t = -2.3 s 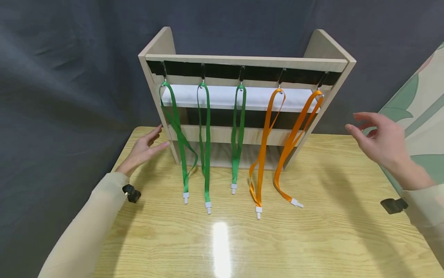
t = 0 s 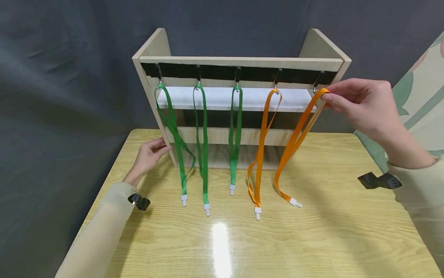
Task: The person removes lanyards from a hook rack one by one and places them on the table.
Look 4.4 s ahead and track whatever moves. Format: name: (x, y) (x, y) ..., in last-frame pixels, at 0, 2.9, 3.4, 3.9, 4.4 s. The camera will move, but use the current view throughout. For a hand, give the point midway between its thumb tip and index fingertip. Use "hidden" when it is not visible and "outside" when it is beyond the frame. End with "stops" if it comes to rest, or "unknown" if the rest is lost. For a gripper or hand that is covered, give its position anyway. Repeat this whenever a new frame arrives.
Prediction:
orange lanyard: (293, 142) (365, 120) (353, 138) (346, 149) (338, 155)
right hand: (330, 97) (414, 82) (390, 115) (373, 132) (356, 142)

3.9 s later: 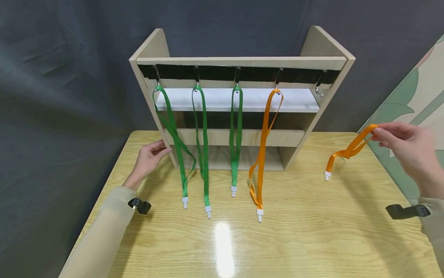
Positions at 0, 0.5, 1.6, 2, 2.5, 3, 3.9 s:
orange lanyard: (350, 151) (343, 156) (332, 171) (332, 172) (331, 179) stops
right hand: (378, 131) (360, 142) (337, 160) (336, 163) (349, 123) (326, 112) (285, 102)

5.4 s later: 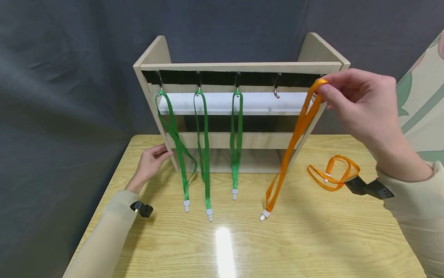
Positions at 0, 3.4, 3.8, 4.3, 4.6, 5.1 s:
orange lanyard: (291, 147) hidden (351, 220) (345, 222) stops

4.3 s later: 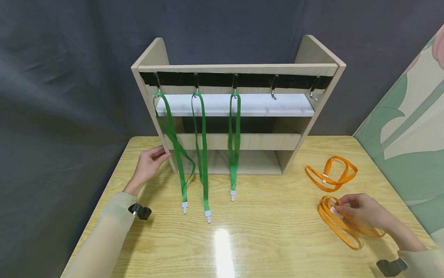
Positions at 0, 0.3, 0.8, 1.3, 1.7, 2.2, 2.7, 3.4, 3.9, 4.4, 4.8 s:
right hand: (342, 207) (340, 210) (341, 202) (325, 181) (305, 162) (289, 151) (270, 139) (251, 113) (241, 102) (240, 96) (242, 97)

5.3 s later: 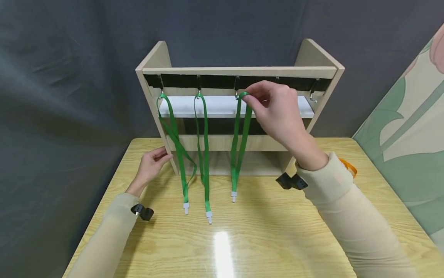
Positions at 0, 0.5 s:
green lanyard: (239, 146) (248, 142)
right hand: (249, 96) (265, 90)

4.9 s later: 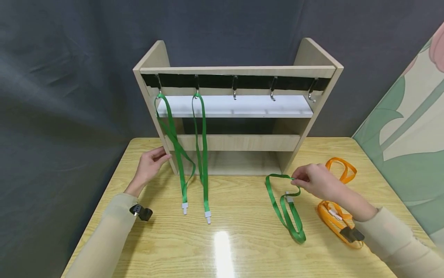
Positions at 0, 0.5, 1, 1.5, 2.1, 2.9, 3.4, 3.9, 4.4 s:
green lanyard: (287, 210) (287, 213) (287, 214) (287, 214) (288, 220) stops
right hand: (297, 183) (298, 210) (297, 222) (297, 218) (291, 210) (243, 155) (215, 122) (201, 105) unknown

